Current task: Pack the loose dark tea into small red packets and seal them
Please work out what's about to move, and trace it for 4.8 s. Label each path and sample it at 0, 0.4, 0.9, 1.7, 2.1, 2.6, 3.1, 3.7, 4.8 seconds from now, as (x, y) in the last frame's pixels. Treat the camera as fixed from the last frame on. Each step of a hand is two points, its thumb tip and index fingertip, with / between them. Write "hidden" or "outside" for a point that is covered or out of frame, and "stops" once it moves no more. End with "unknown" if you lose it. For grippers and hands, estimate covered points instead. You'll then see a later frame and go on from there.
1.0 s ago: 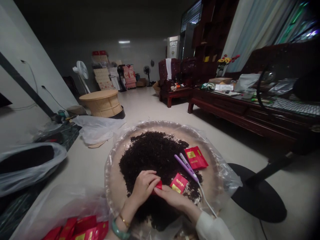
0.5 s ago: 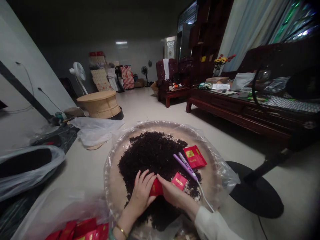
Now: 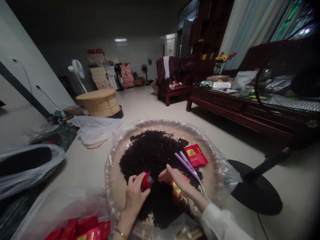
small red tea packet: (146, 181) (141, 181) (138, 180) (141, 181) (143, 181) (143, 182) (142, 182) (133, 181) (137, 182)
left hand: (145, 185)/(146, 173) (144, 181)/(140, 174) (141, 180)/(136, 174) (143, 182)/(140, 175) (145, 182)/(141, 175) (145, 183)/(142, 175) (145, 183)/(140, 175) (136, 178)/(129, 173) (137, 184)/(135, 175)
right hand: (164, 167)/(157, 180) (182, 189)/(179, 187) (162, 174)/(158, 156) (159, 172)/(156, 164) (158, 164)/(158, 163) (150, 158)/(144, 163) (152, 163)/(146, 162) (156, 192)/(150, 188) (165, 193)/(163, 165)

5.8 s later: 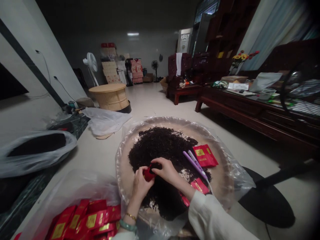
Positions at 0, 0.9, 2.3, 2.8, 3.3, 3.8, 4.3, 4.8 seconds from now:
small red tea packet: (149, 174) (155, 171) (158, 176) (162, 183) (159, 181) (158, 181) (159, 185) (158, 180)
purple heat sealer: (195, 165) (195, 165) (195, 165) (195, 165) (195, 165) (191, 157) (165, 170) (165, 163)
left hand: (151, 177)/(147, 169) (157, 180)/(155, 174) (163, 180)/(159, 174) (165, 182)/(162, 174) (166, 176)/(163, 173) (163, 175)/(162, 172) (167, 178)/(164, 176) (154, 166)/(165, 170)
right hand: (154, 169)/(150, 163) (158, 166)/(158, 159) (157, 172)/(157, 171) (153, 167)/(160, 168) (164, 158)/(166, 158) (185, 158)/(186, 151) (162, 175)/(159, 170) (162, 167)/(160, 164)

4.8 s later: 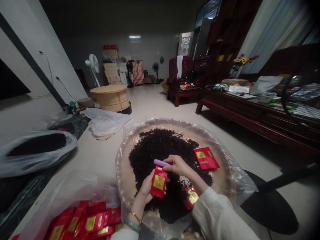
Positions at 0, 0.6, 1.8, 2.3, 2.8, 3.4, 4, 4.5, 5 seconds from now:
small red tea packet: (159, 182) (159, 182) (158, 180) (158, 180) (158, 181) (160, 180) (168, 157) (195, 197) (188, 201)
small red tea packet: (191, 197) (191, 197) (191, 197) (191, 197) (191, 197) (191, 197) (191, 197) (191, 197) (198, 218)
purple heat sealer: (166, 165) (168, 165) (165, 163) (167, 164) (166, 165) (187, 166) (191, 168) (195, 172) (195, 172)
left hand: (155, 168)/(165, 173) (155, 168)/(165, 172) (153, 168)/(162, 171) (154, 168)/(163, 172) (154, 168)/(163, 172) (156, 169)/(166, 176) (149, 167)/(159, 169) (153, 168)/(160, 171) (157, 171)/(160, 172)
right hand: (163, 169)/(161, 166) (164, 169)/(162, 165) (160, 164)/(159, 161) (162, 166)/(160, 164) (160, 165)/(159, 164) (180, 157)/(182, 155) (176, 149)/(176, 157) (188, 190)/(187, 185) (197, 194)/(194, 190)

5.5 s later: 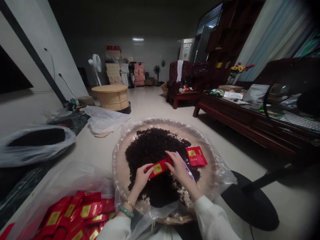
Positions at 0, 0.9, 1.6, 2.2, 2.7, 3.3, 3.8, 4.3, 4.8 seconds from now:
small red tea packet: (158, 168) (155, 164) (132, 160) stops
small red tea packet: (166, 165) (159, 158) (153, 163) (159, 166) (159, 160) (158, 163) (157, 161) (146, 158) (142, 161)
left hand: (154, 168)/(153, 164) (151, 165)/(151, 164) (140, 163)/(135, 158) (148, 166)/(149, 165) (145, 161)/(148, 159) (144, 161)/(148, 161) (152, 171)/(155, 158) (147, 165)/(144, 156) (146, 165)/(140, 157)
right hand: (167, 163)/(164, 155) (167, 161)/(163, 164) (163, 164)/(164, 168) (159, 168)/(157, 166) (158, 167)/(153, 162) (163, 160)/(156, 165) (157, 155)/(151, 164) unknown

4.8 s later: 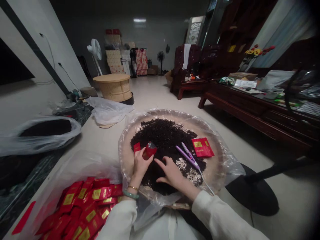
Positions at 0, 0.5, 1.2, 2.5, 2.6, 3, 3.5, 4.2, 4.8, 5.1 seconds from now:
small red tea packet: (150, 151) (148, 150) (150, 152) (156, 152) (156, 151) (156, 151) (159, 151) (157, 151) (157, 155) (156, 156)
left hand: (151, 155)/(145, 147) (150, 153)/(144, 147) (151, 154)/(146, 147) (157, 155)/(154, 147) (157, 155)/(154, 146) (156, 155)/(153, 146) (158, 158)/(155, 149) (158, 158)/(151, 148) (162, 160)/(158, 155) (161, 158)/(158, 157)
right hand: (158, 182)/(154, 160) (153, 188)/(151, 181) (164, 143)/(165, 145) (158, 139)/(154, 134) (159, 140)/(154, 133) (160, 142)/(158, 140) (162, 145)/(161, 148) (159, 145)/(158, 147) (157, 151)/(158, 157) (158, 156)/(159, 159)

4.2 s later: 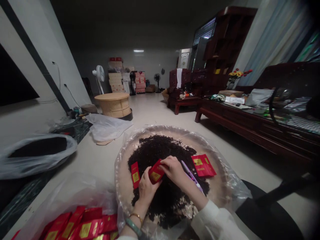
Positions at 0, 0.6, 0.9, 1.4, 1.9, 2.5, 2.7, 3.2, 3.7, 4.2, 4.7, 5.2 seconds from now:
small red tea packet: (157, 172) (156, 176) (156, 178) (158, 177) (160, 183) (157, 181) (157, 181) (159, 187) (158, 186) stops
purple heat sealer: (191, 175) (191, 175) (191, 175) (191, 175) (191, 175) (186, 172) (187, 170) (168, 170) stops
left hand: (158, 179)/(150, 168) (162, 182)/(158, 176) (161, 180)/(158, 178) (164, 184)/(161, 181) (157, 173)/(164, 176) (153, 169)/(159, 171) (153, 169)/(159, 172) (156, 172)/(162, 174) (154, 172)/(163, 177) (160, 177)/(162, 176) (154, 171)/(162, 175) (154, 172)/(162, 176)
right hand: (158, 165)/(158, 168) (156, 173)/(157, 180) (157, 178)/(158, 181) (156, 170)/(158, 168) (151, 165)/(161, 170) (181, 170)/(183, 161) (182, 170)/(182, 162) (162, 171)/(159, 168) (159, 167)/(159, 171) (159, 166)/(159, 169) (161, 165)/(159, 169) (160, 168)/(159, 168)

